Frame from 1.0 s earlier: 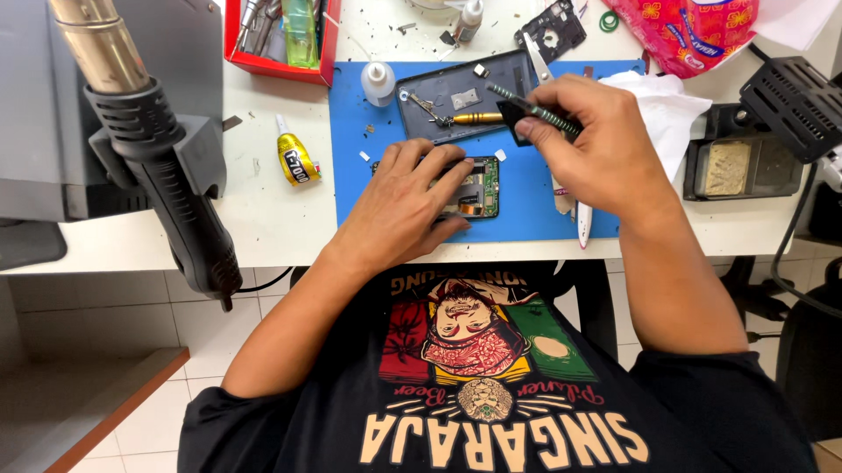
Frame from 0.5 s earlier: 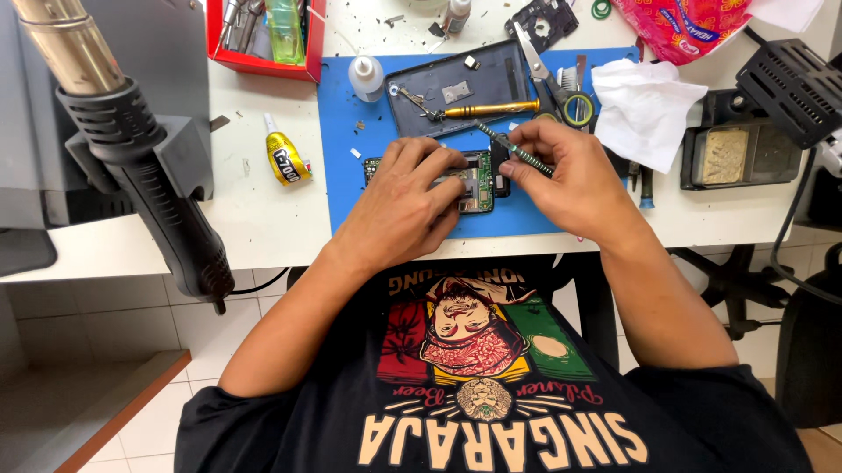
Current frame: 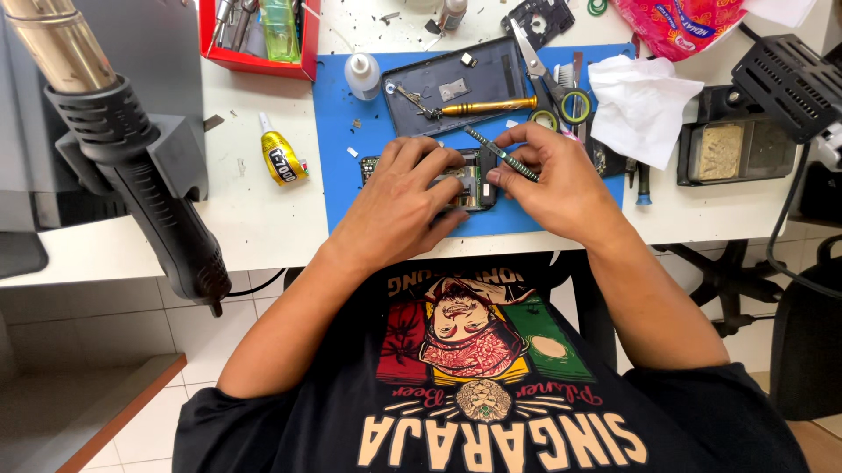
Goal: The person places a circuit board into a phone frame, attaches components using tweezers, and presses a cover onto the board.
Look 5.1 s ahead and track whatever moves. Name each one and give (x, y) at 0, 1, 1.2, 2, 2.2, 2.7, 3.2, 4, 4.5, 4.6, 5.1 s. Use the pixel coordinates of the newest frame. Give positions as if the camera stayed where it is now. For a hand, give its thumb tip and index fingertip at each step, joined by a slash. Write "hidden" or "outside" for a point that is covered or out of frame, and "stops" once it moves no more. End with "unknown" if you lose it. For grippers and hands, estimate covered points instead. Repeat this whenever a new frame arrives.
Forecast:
black and green precision screwdriver: (507, 158) (497, 169) (495, 170) (499, 165) (500, 166) (498, 170) (502, 180) (498, 189) stops
left hand: (462, 206)/(445, 196) (464, 206)/(454, 187) (465, 209)/(468, 189) (464, 211)/(471, 196) (464, 211)/(473, 196) (452, 209)/(478, 204) (446, 206)/(478, 205) (449, 212)/(477, 207) (441, 205)/(474, 203) stops
right hand: (500, 175)/(496, 148) (496, 174)/(494, 153) (499, 175)/(494, 153) (488, 169)/(485, 146) (488, 172)/(480, 152) (487, 175)/(483, 151) (497, 194)/(483, 147) (499, 199)/(480, 146) (496, 199)/(477, 149) (496, 199)/(478, 142) (505, 195)/(485, 154)

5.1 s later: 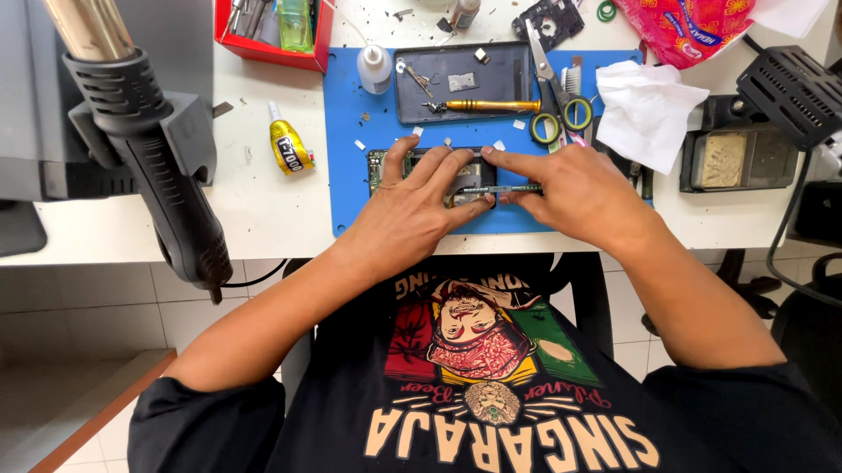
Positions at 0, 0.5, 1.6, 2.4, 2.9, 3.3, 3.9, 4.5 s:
small black plastic cover: (488, 175) (488, 176) (487, 177) (505, 172) (509, 168) (506, 160) (499, 165) (494, 188)
black and green precision screwdriver: (505, 189) (507, 185) (535, 157) (533, 157) (541, 162) (536, 156) (529, 132) (501, 159)
left hand: (452, 202)/(483, 202) (464, 205)/(475, 198) (463, 207)/(480, 176) (487, 193)/(491, 182) (482, 186)/(487, 180) (484, 182)/(489, 170) (473, 182)/(486, 164) (473, 208)/(478, 182)
right hand: (510, 195)/(491, 153) (512, 195)/(487, 150) (526, 159)/(514, 145) (492, 159)/(494, 165) (496, 160)/(498, 165) (498, 155)/(499, 156) (503, 144)/(507, 144) (488, 164)/(493, 144)

